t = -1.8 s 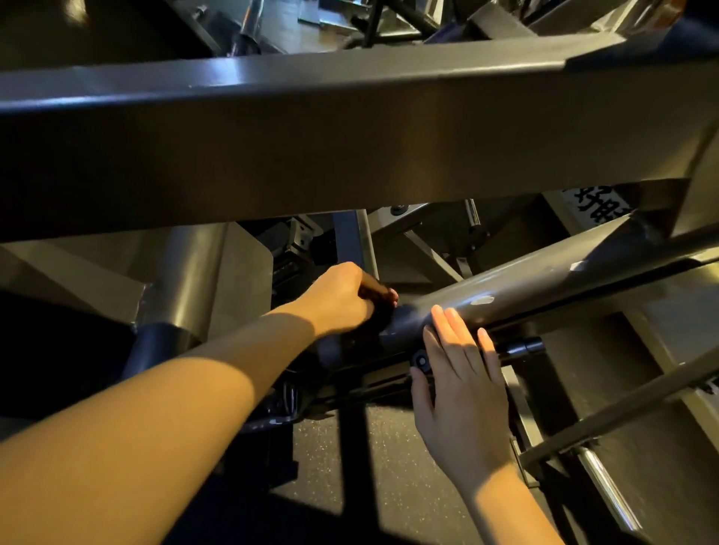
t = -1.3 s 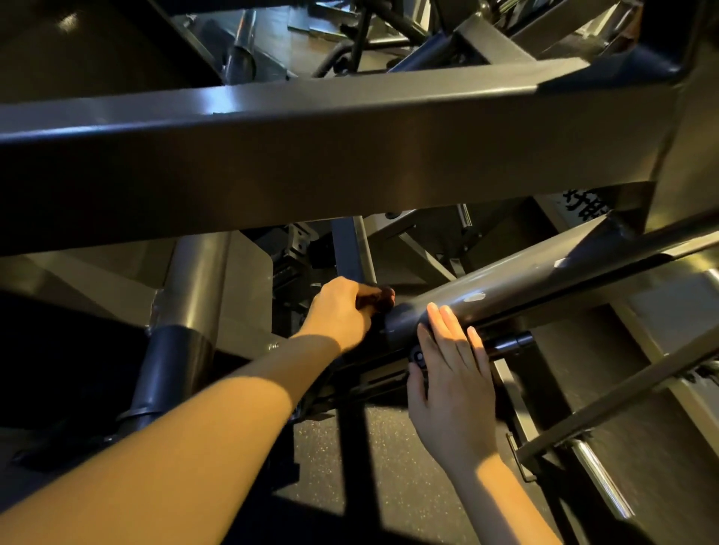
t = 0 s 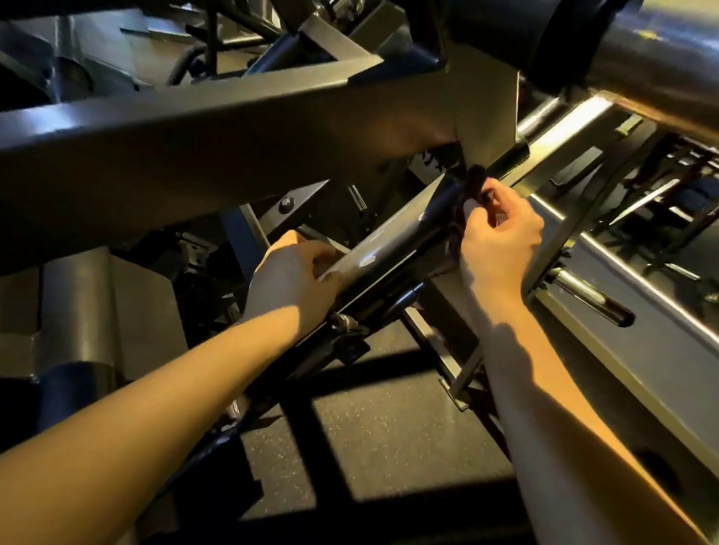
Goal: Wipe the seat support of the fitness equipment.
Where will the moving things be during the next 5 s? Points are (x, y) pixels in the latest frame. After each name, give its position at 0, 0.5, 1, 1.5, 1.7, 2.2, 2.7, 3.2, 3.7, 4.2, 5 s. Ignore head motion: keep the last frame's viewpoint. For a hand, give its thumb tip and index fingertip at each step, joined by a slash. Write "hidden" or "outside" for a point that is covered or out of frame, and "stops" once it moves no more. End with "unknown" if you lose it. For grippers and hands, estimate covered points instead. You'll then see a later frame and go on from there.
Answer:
small dark red cloth: (471, 202) (431, 217) (427, 189) (387, 223) (356, 278) (382, 254) (402, 228) (384, 235) (360, 245) (362, 238) (318, 292)
left hand: (340, 266)/(337, 241) (354, 284)/(334, 266) (336, 287)/(329, 270) (337, 298)/(320, 277) (336, 305)/(312, 282) (340, 318)/(309, 282) (337, 317)/(303, 281) (338, 317)/(304, 282) (337, 315)/(309, 281) (319, 327)/(291, 329) (271, 361)/(243, 344)
right hand: (474, 201)/(484, 180) (436, 230)/(437, 210) (426, 209)/(433, 192) (388, 247)/(390, 228) (350, 304)/(338, 283) (383, 262)/(385, 255) (405, 243)/(407, 242) (383, 264)/(386, 254) (356, 267)/(362, 255) (355, 256)/(363, 246) (291, 342)/(284, 322)

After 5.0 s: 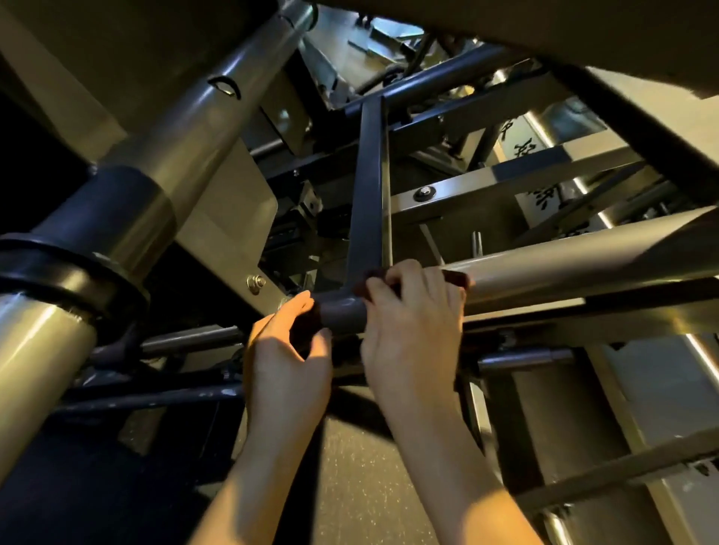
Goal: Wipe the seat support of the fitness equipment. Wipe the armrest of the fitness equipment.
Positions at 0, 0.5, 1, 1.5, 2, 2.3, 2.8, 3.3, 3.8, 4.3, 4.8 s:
small dark red cloth: (433, 279) (382, 280) (330, 293) (344, 307) (307, 395) (345, 441) (444, 401) (422, 388) (397, 389) (348, 388) (343, 393)
left hand: (331, 328)/(313, 290) (295, 330)/(283, 294) (267, 319)/(219, 274) (278, 326)/(236, 275) (265, 400)/(250, 349) (308, 388)/(295, 338) (358, 359)/(351, 280) (358, 356)/(350, 283) stops
right hand: (366, 320)/(371, 291) (319, 345)/(328, 305) (312, 357)/(307, 324) (348, 332)/(344, 310) (316, 401)/(307, 382) (360, 422)/(371, 426) (425, 401)/(447, 383) (433, 383)/(456, 371) (395, 389)/(416, 375) (339, 391)/(351, 382) (352, 384)/(361, 376)

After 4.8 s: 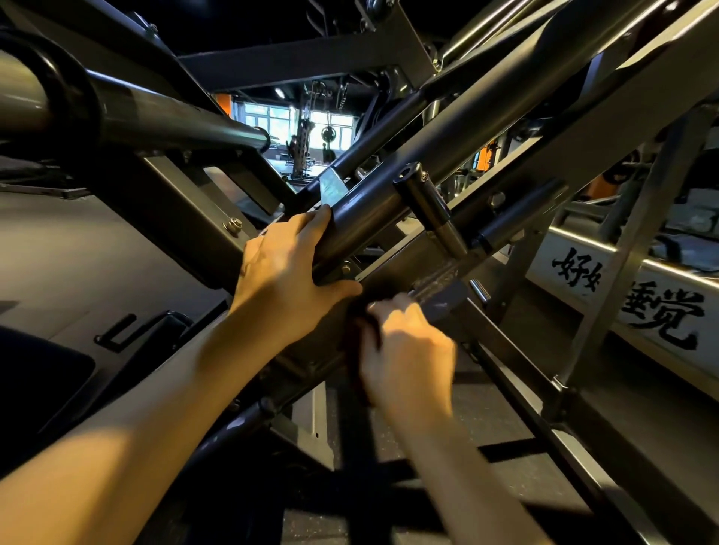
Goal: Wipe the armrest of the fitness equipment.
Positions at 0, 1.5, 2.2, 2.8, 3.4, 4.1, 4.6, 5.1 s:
small dark red cloth: (359, 343) (379, 310) (423, 342) (406, 314) (434, 305) (449, 300) (404, 303) (366, 332)
left hand: (359, 282)/(322, 200) (313, 320)/(289, 236) (442, 367)/(431, 340) (411, 296)/(408, 273) (437, 308)/(441, 281) (441, 318)/(447, 285) (397, 306)/(403, 280) (370, 336)/(368, 315)
right hand: (366, 326)/(373, 314) (389, 290)/(402, 288) (439, 348)/(438, 326) (487, 343)/(480, 323) (482, 320)/(475, 293) (478, 298)/(471, 290) (474, 304)/(468, 295) (451, 337)/(442, 327)

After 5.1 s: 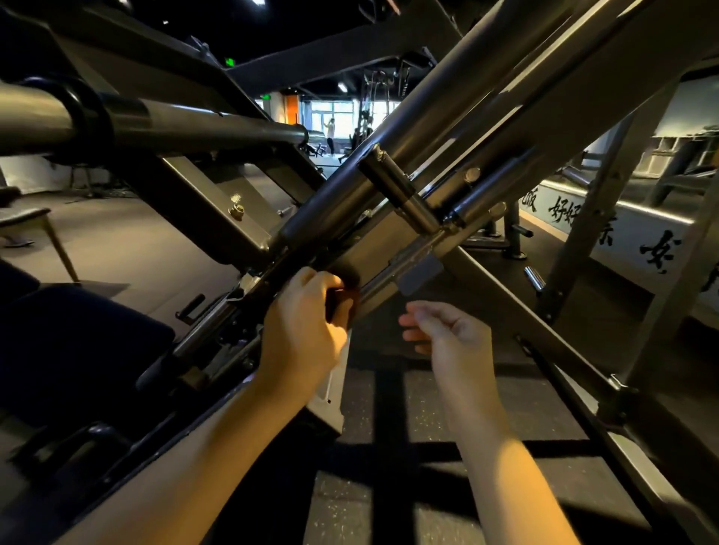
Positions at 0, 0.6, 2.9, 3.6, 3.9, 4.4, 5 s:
small dark red cloth: (342, 303) (332, 369) (304, 438) (277, 426) (285, 418) (276, 424) (310, 438)
left hand: (346, 308)/(344, 288) (258, 349)/(259, 337) (229, 413)/(222, 389) stops
right hand: (420, 311)/(409, 300) (343, 345)/(349, 332) (296, 430)/(305, 437) (270, 423)/(279, 415) (279, 414)/(289, 406) (268, 420)/(276, 411) (303, 433)/(311, 431)

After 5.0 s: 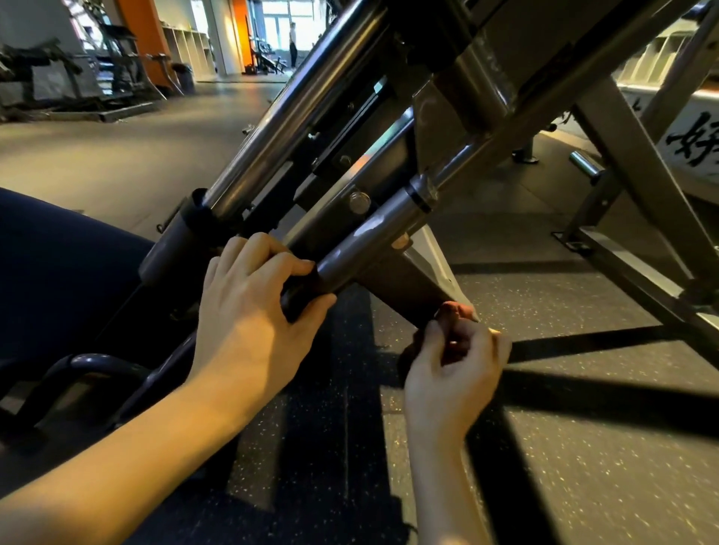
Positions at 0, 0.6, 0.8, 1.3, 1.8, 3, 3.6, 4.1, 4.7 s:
small dark red cloth: (447, 329) (413, 312) (392, 288) (319, 254) (369, 220) (287, 309) (244, 339) (261, 343) (285, 305)
left hand: (326, 299)/(305, 270) (326, 293)/(306, 266) (327, 296)/(309, 268) (320, 304)/(308, 282) (315, 301)/(318, 274) (265, 351)/(255, 316) (238, 366)/(227, 335) (223, 359)/(228, 353) (212, 385)/(227, 354)
right hand: (432, 323)/(448, 319) (412, 303)/(427, 294) (416, 263)/(438, 255) (331, 268)/(338, 244) (387, 213)/(395, 176) (315, 303)/(290, 273) (255, 342)/(257, 308) (254, 373)/(248, 335) (288, 291)/(303, 274)

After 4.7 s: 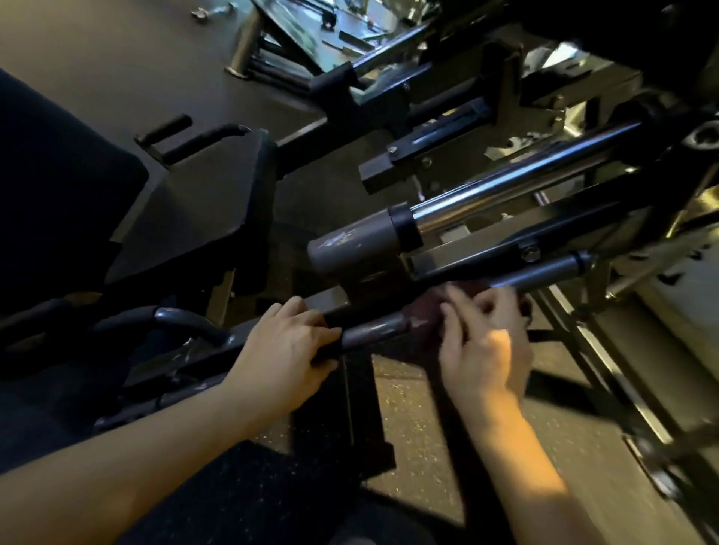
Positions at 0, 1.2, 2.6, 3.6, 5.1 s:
small dark red cloth: (436, 312) (377, 329) (269, 372) (226, 425) (178, 399)
left hand: (335, 361)/(344, 335) (270, 350)/(290, 299) (277, 327)/(287, 295) (212, 415)/(232, 376) (178, 397)/(181, 379)
right hand: (448, 304)/(452, 289) (391, 332)/(403, 314) (270, 368)/(275, 351) (237, 402)/(237, 373) (300, 354)/(300, 361)

